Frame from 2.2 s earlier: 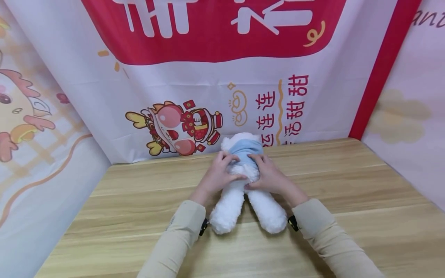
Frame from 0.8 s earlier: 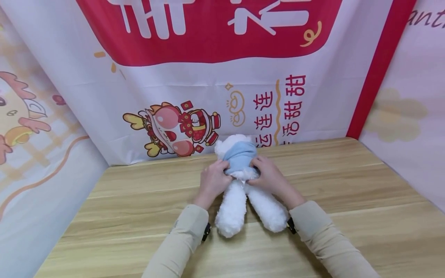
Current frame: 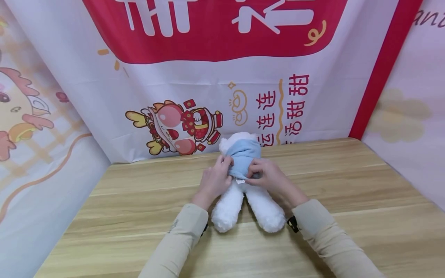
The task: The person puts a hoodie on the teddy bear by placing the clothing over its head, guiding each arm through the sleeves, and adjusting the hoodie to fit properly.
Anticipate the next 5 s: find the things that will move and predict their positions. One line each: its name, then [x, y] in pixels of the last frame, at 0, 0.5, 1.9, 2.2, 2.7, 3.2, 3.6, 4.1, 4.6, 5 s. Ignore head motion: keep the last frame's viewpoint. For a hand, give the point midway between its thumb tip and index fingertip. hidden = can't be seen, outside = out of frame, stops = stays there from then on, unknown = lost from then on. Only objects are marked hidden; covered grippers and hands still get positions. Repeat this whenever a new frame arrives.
white teddy bear: [243, 182] [245, 182] [248, 184] [248, 185] [248, 185] [248, 185] [248, 185] [247, 181] [250, 180] [253, 187]
light blue toy hoodie: [243, 160] [245, 161] [246, 165] [245, 166] [245, 167] [245, 167] [245, 165] [244, 163] [249, 164] [254, 172]
left hand: [227, 169] [230, 169] [236, 164] [235, 164] [237, 165] [237, 168] [233, 165] [232, 175] [234, 171] [237, 178]
right hand: [244, 180] [247, 161] [248, 169] [247, 169] [247, 171] [247, 169] [249, 165] [250, 164] [254, 142] [252, 150]

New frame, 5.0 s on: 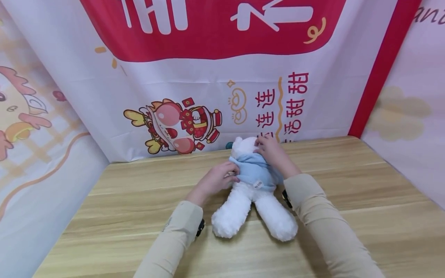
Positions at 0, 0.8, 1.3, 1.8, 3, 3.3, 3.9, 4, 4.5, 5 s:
white teddy bear: [252, 186] [252, 187] [247, 180] stops
light blue toy hoodie: [254, 171] [256, 168] [249, 159] [246, 161] [243, 163] [242, 163] [244, 162] stops
left hand: [236, 177] [231, 179] [238, 157] [231, 158] [223, 155] [223, 155] [227, 155] [227, 155] [233, 157] [238, 159]
right hand: [252, 149] [263, 143] [249, 145] [255, 173] [254, 177] [255, 174] [260, 167] [261, 163] stops

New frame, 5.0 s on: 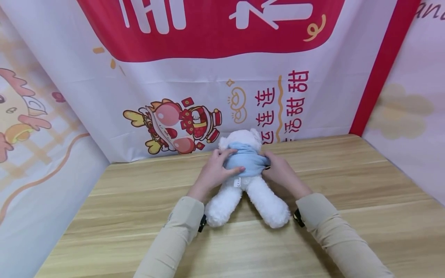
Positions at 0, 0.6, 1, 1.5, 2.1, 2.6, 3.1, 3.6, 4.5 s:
white teddy bear: [245, 181] [253, 176] [256, 173] [260, 180] [253, 177] [251, 176] [248, 174] stops
light blue toy hoodie: [247, 161] [251, 156] [250, 156] [247, 163] [248, 155] [246, 156] [244, 156] [241, 156] [239, 154]
left hand: [238, 158] [239, 160] [239, 162] [235, 163] [237, 154] [234, 155] [229, 158] [227, 160] [225, 164]
right hand: [258, 163] [262, 157] [261, 151] [252, 155] [258, 152] [259, 165] [257, 164] [257, 160] [251, 157]

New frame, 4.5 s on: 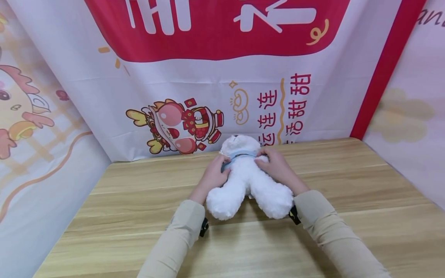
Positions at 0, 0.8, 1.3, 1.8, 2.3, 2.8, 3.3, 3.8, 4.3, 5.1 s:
light blue toy hoodie: [241, 155] [244, 158] [245, 160] stops
left hand: [227, 165] [239, 165] [241, 169] [243, 168] [245, 167] [239, 167] [240, 171] [241, 171] [237, 170] [240, 166]
right hand: [253, 159] [251, 159] [252, 159] [256, 164] stops

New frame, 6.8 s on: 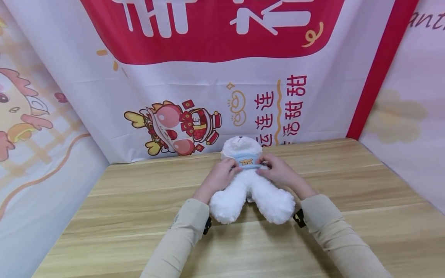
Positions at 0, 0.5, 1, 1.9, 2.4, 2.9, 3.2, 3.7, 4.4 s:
left hand: [237, 169] [241, 169] [239, 166] [238, 167] [236, 168] [231, 169] [229, 172] [237, 173] [252, 168]

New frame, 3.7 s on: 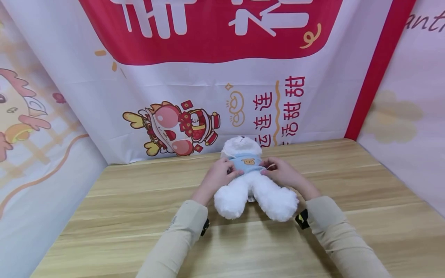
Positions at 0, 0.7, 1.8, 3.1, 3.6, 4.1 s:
left hand: [235, 173] [251, 169] [251, 169] [250, 174] [251, 173] [253, 170]

